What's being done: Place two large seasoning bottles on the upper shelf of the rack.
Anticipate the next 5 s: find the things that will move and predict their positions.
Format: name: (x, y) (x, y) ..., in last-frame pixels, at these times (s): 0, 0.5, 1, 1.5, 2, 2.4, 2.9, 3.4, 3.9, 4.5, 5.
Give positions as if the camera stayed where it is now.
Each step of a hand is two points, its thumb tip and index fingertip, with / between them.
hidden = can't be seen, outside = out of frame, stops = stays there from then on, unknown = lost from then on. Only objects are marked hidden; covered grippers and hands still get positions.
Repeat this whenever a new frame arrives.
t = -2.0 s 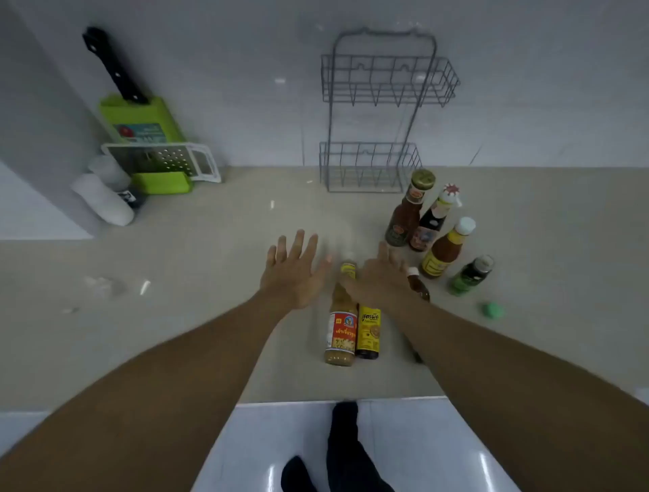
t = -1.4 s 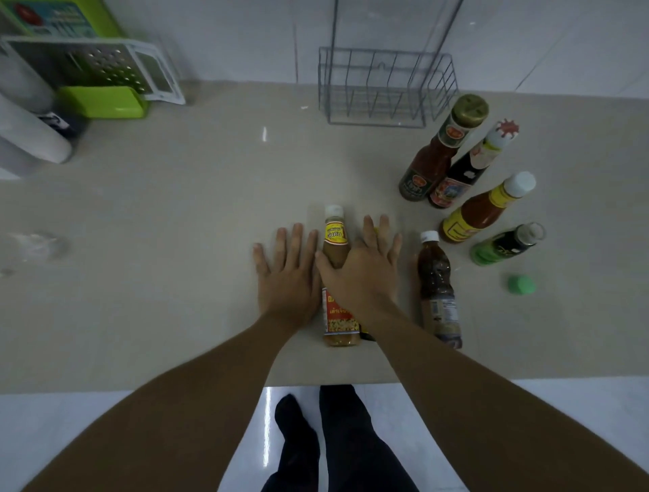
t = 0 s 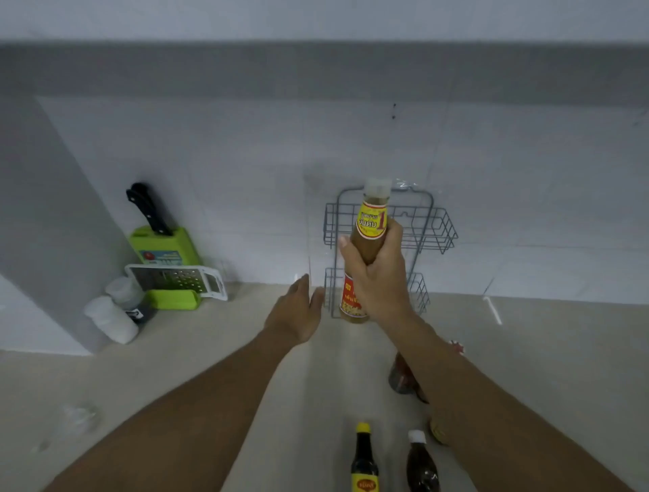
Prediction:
tall tan soybean paste bottle: (365, 254) (358, 171) (341, 197) stops
yellow-capped Maggi sauce bottle: (364, 472) (364, 472) (364, 472) (364, 472) (364, 472) (364, 472) (358, 491) (354, 390) (380, 205) (368, 206) (367, 209)
left hand: (321, 287)/(304, 273) (328, 230)/(323, 221) (326, 228)/(337, 224) (327, 225)/(337, 223) (334, 297)/(318, 279) (339, 420)/(327, 391) (343, 438)/(327, 403) (330, 396)/(324, 377) (328, 266)/(314, 247) (336, 249)/(327, 215) (339, 252)/(329, 215)
right hand: (342, 240)/(365, 222) (345, 154)/(366, 139) (325, 208)/(343, 174) (325, 217)/(348, 180) (338, 250)/(351, 236) (350, 424)/(376, 407) (345, 454)/(367, 457) (348, 364)/(351, 360) (378, 187)/(383, 182) (355, 194)/(367, 185) (361, 233)/(363, 210)

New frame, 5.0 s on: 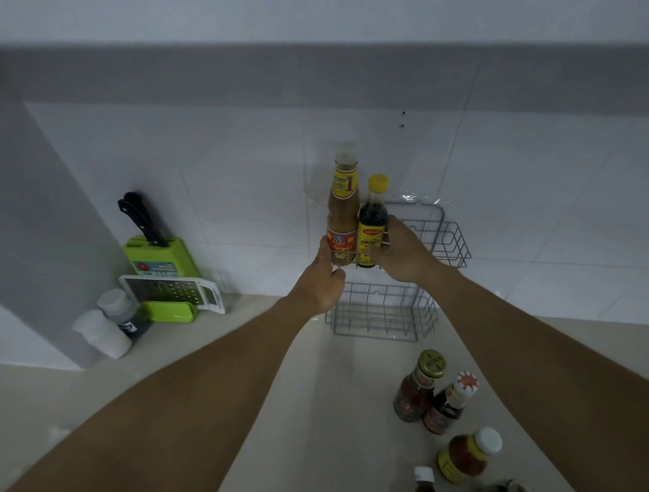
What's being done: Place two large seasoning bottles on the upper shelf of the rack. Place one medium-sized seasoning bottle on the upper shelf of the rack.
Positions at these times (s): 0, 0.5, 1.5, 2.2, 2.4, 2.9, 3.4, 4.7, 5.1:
dark fish sauce bottle with white cap: (424, 482) (424, 482) outside outside (393, 446) (411, 238) (405, 223) stops
left hand: (341, 271)/(331, 230) (342, 283)/(320, 243) (376, 475)/(360, 431) (363, 454)/(355, 421) (357, 409)/(346, 384) (345, 266)/(323, 243) (346, 272)/(337, 236) (349, 277)/(337, 236) (365, 324)/(336, 291)
right hand: (365, 250)/(368, 224) (365, 241)/(394, 209) outside (382, 458)/(390, 444) (379, 401)/(385, 392) (402, 229)/(421, 190) (389, 216)/(409, 189) (389, 240)/(403, 215) (419, 267)/(433, 248)

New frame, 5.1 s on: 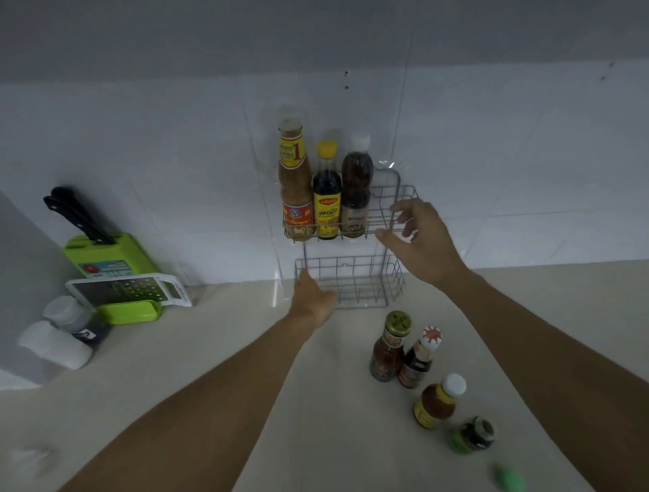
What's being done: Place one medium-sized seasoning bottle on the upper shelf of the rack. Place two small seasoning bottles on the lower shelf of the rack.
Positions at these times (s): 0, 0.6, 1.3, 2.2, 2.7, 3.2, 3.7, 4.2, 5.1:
red sauce bottle with gold cap: (388, 349) (394, 345) (341, 297) (329, 292) (315, 264) (306, 267) stops
dark sauce bottle with red-and-white cap: (419, 358) (419, 358) (419, 358) (419, 358) (419, 358) (419, 358) (419, 358) (419, 358) (392, 328)
left hand: (333, 296)/(302, 268) (399, 354)/(402, 333) (359, 293)/(353, 290) (360, 304)/(327, 278) (316, 306)/(295, 284) (314, 309)/(307, 283) (316, 311)/(299, 282) (367, 345)/(353, 307) (403, 339)/(391, 340)
right hand: (376, 232)/(389, 211) (385, 330)/(387, 317) (338, 249)/(363, 260) (315, 280)/(326, 284) (315, 271)/(320, 255) (301, 266)/(306, 254) (294, 262)/(303, 253) (357, 274)/(362, 260) (404, 283)/(417, 290)

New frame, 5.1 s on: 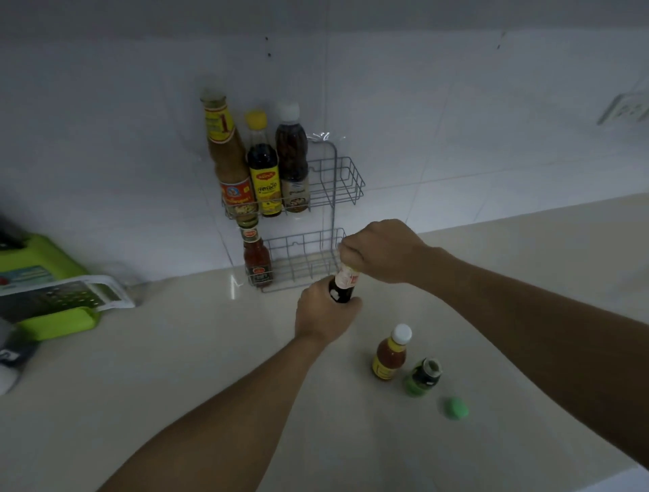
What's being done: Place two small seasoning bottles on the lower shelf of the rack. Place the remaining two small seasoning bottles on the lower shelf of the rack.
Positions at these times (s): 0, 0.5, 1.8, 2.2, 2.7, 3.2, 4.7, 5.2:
dark sauce bottle with red-and-white cap: (341, 291) (313, 284) (299, 261) (287, 235) (279, 250) stops
orange chili sauce bottle with yellow label: (390, 353) (390, 353) (390, 353) (390, 353) (390, 353) (390, 353) (378, 310) (348, 290)
left hand: (354, 301)/(343, 303) (326, 293)/(316, 293) (324, 272)/(293, 260) (282, 274)/(254, 251) (270, 278)/(261, 264) (270, 288)/(243, 272) (400, 322)/(382, 319) (365, 301)/(350, 295)
right hand: (348, 248)/(361, 252) (313, 236)/(329, 239) (289, 264)/(293, 254) (283, 241)/(287, 229) (271, 246)/(277, 237) (271, 251)/(277, 236) (383, 256)/(384, 254) (362, 240)/(373, 251)

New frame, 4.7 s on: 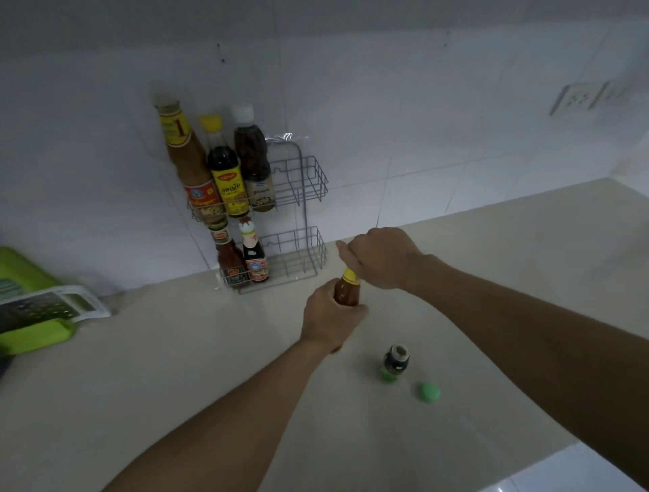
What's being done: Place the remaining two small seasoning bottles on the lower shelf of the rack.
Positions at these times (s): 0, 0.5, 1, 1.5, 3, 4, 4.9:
orange chili sauce bottle with yellow label: (344, 300) (314, 282) (299, 287) (288, 278) (274, 248) stops
small dark bottle with green label: (394, 363) (394, 363) (394, 363) (394, 363) (394, 363) (394, 363) (375, 302)
green bottle cap: (430, 392) (430, 392) (430, 392) (430, 392) (430, 392) (430, 392) (407, 284)
left hand: (364, 309)/(347, 308) (330, 292)/(316, 287) (324, 293)/(307, 288) (310, 281)/(297, 276) (242, 289)/(225, 265) (383, 372)/(386, 324) (389, 315)/(375, 311)
right hand: (344, 247)/(347, 246) (323, 233)/(335, 244) (288, 221)/(322, 245) (271, 227)/(302, 241) (264, 238)/(275, 239) (387, 296)/(391, 291) (405, 295)/(399, 282)

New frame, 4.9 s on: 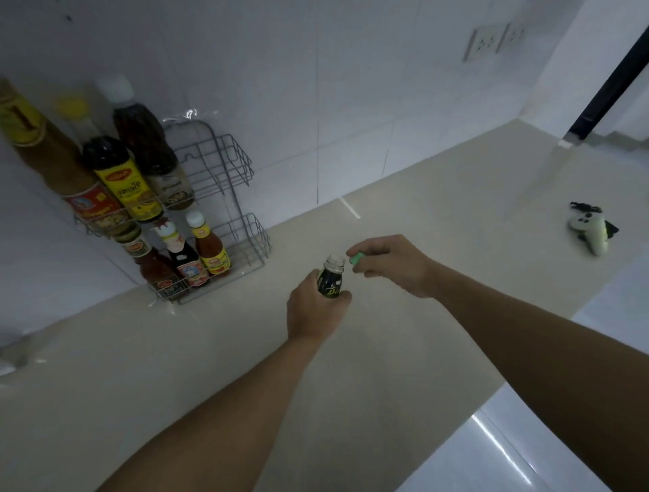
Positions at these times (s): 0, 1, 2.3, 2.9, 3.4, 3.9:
small dark bottle with green label: (329, 284) (295, 252) (284, 246) (243, 237) (231, 244) (231, 245)
green bottle cap: (357, 259) (303, 232) (288, 212) (246, 217) (229, 228) (230, 230)
left hand: (345, 294)/(330, 293) (311, 260)/(297, 265) (302, 255)/(289, 259) (246, 268)/(214, 256) (192, 279)/(165, 277) (191, 285)/(172, 283)
right hand: (357, 271)/(348, 259) (271, 222)/(308, 233) (278, 205)/(302, 219) (239, 234)/(241, 221) (223, 240)/(228, 231) (221, 246)/(230, 223)

